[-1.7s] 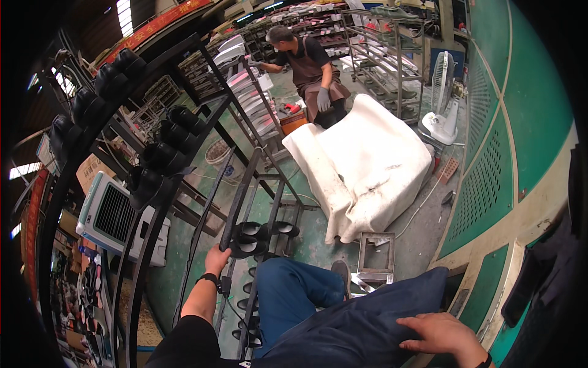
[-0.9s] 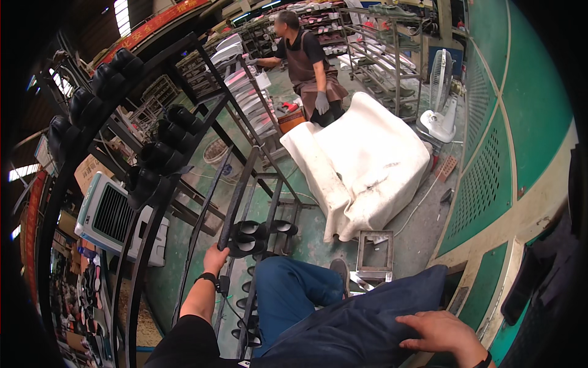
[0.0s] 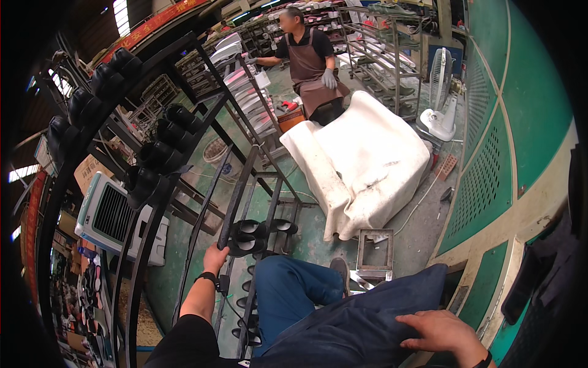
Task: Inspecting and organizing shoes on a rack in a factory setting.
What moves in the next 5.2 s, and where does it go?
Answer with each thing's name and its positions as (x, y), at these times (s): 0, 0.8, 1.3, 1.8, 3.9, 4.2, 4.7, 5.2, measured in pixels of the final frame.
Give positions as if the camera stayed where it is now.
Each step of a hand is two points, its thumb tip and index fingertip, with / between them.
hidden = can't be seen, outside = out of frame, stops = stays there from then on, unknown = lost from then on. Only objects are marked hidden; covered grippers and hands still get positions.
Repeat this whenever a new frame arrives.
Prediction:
left hand: (226, 248)/(222, 250) (227, 248)/(223, 249) (223, 247)/(220, 248) (222, 244)/(217, 244) (326, 251)/(327, 243) (316, 255)/(318, 247) (414, 357)/(456, 323) (342, 301)/(360, 310)

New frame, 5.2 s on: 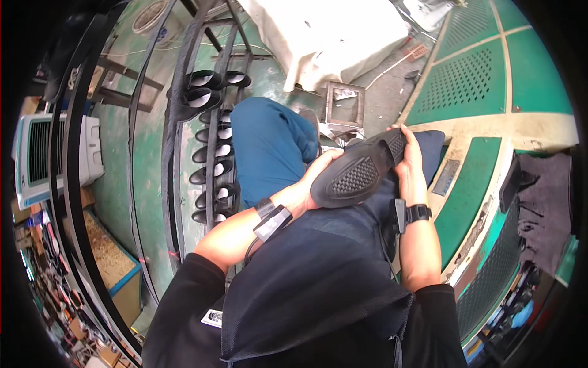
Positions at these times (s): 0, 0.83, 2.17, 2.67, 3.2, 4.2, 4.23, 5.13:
black leather shoe: (358, 169) (300, 161) (345, 172) (191, 71) (229, 146) hidden hidden hidden
olive green shoe last: hidden hidden hidden (388, 98) (342, 11) hidden hidden hidden
left hand: (345, 152)/(366, 163) (315, 149)/(344, 165) (340, 176)/(338, 155) (249, 220)/(267, 115) (237, 202)/(166, 156) (264, 91)/(264, 81) (268, 86)/(269, 76) (289, 100)/(293, 93)
right hand: (402, 127)/(393, 126) (370, 105)/(353, 109) (404, 104)/(384, 95) (411, 137)/(354, 126) (271, 92)/(243, 123) (542, 170)/(524, 141) (551, 175)/(539, 152) (525, 204)/(524, 204)

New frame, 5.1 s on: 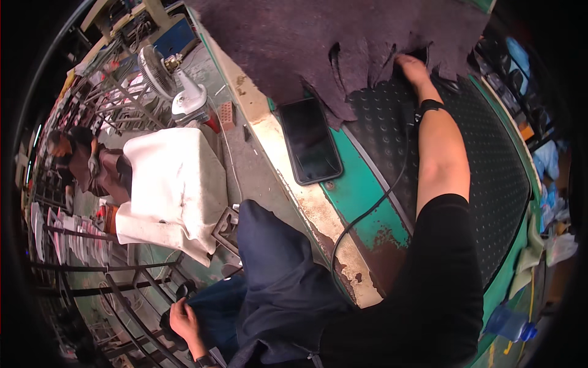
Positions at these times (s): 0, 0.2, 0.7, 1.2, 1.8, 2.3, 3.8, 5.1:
black leather shoe: hidden hidden hidden hidden hidden (251, 300) (225, 307) outside
left hand: (181, 311)/(178, 305) (177, 313)/(174, 307) (190, 299)/(187, 295) (188, 313)/(184, 308) (225, 303)/(205, 261) (227, 311)/(246, 302) (217, 320)/(220, 305) outside
right hand: (389, 62)/(391, 60) (423, 75)/(437, 77) (431, 69)/(442, 56) (423, 126)/(444, 102) (483, 135)/(483, 102) (236, 233)/(234, 237) (202, 235)/(197, 254) (142, 275)/(148, 278)

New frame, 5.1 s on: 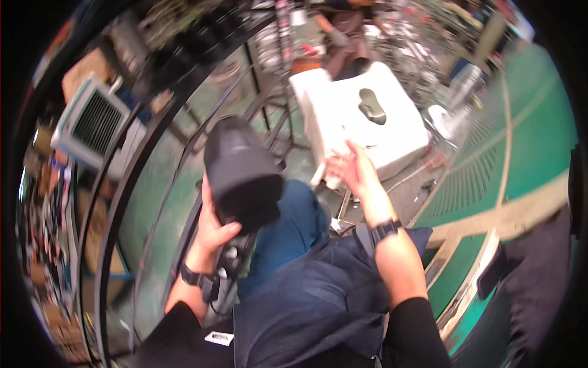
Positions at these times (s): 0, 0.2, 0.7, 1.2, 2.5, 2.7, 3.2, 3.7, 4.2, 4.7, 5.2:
black leather shoe: (242, 173) (255, 207) (195, 228) hidden hidden hidden hidden hidden (207, 223) stops
black leather shoe: hidden hidden hidden hidden hidden hidden (499, 320) (462, 360) (430, 307) (341, 252) (334, 250)
left hand: (241, 227)/(225, 168) (263, 229)/(247, 196) (222, 240)/(217, 235) (254, 180)/(258, 172) (292, 171)/(297, 167) (292, 178)/(298, 175) (334, 180)/(341, 174) (319, 186)/(328, 182) (407, 303)/(430, 269) (327, 228)/(343, 239) (319, 232)/(341, 249)
right hand: (353, 141)/(340, 143) (287, 177)/(269, 187) (309, 200)/(303, 196) (447, 205)/(436, 194) (533, 272)/(532, 277) (530, 284)/(535, 280) (520, 301)/(521, 301) (480, 354)/(481, 352) (498, 330)/(498, 283) (384, 218)/(377, 214) (377, 205)/(363, 208)

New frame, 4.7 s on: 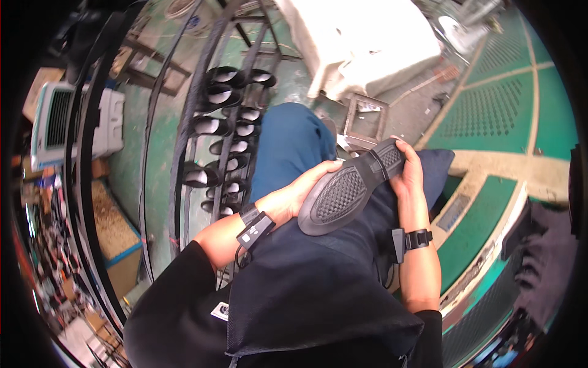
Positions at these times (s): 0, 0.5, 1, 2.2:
black leather shoe: (352, 187) (343, 187) (372, 181) (194, 126)
left hand: (331, 160)/(352, 174) (322, 168)/(351, 184) (361, 153)/(381, 168) (200, 230)/(189, 132)
right hand: (399, 142)/(391, 136) (392, 130)/(375, 132) (415, 119)/(391, 113) (369, 60)/(333, 68)

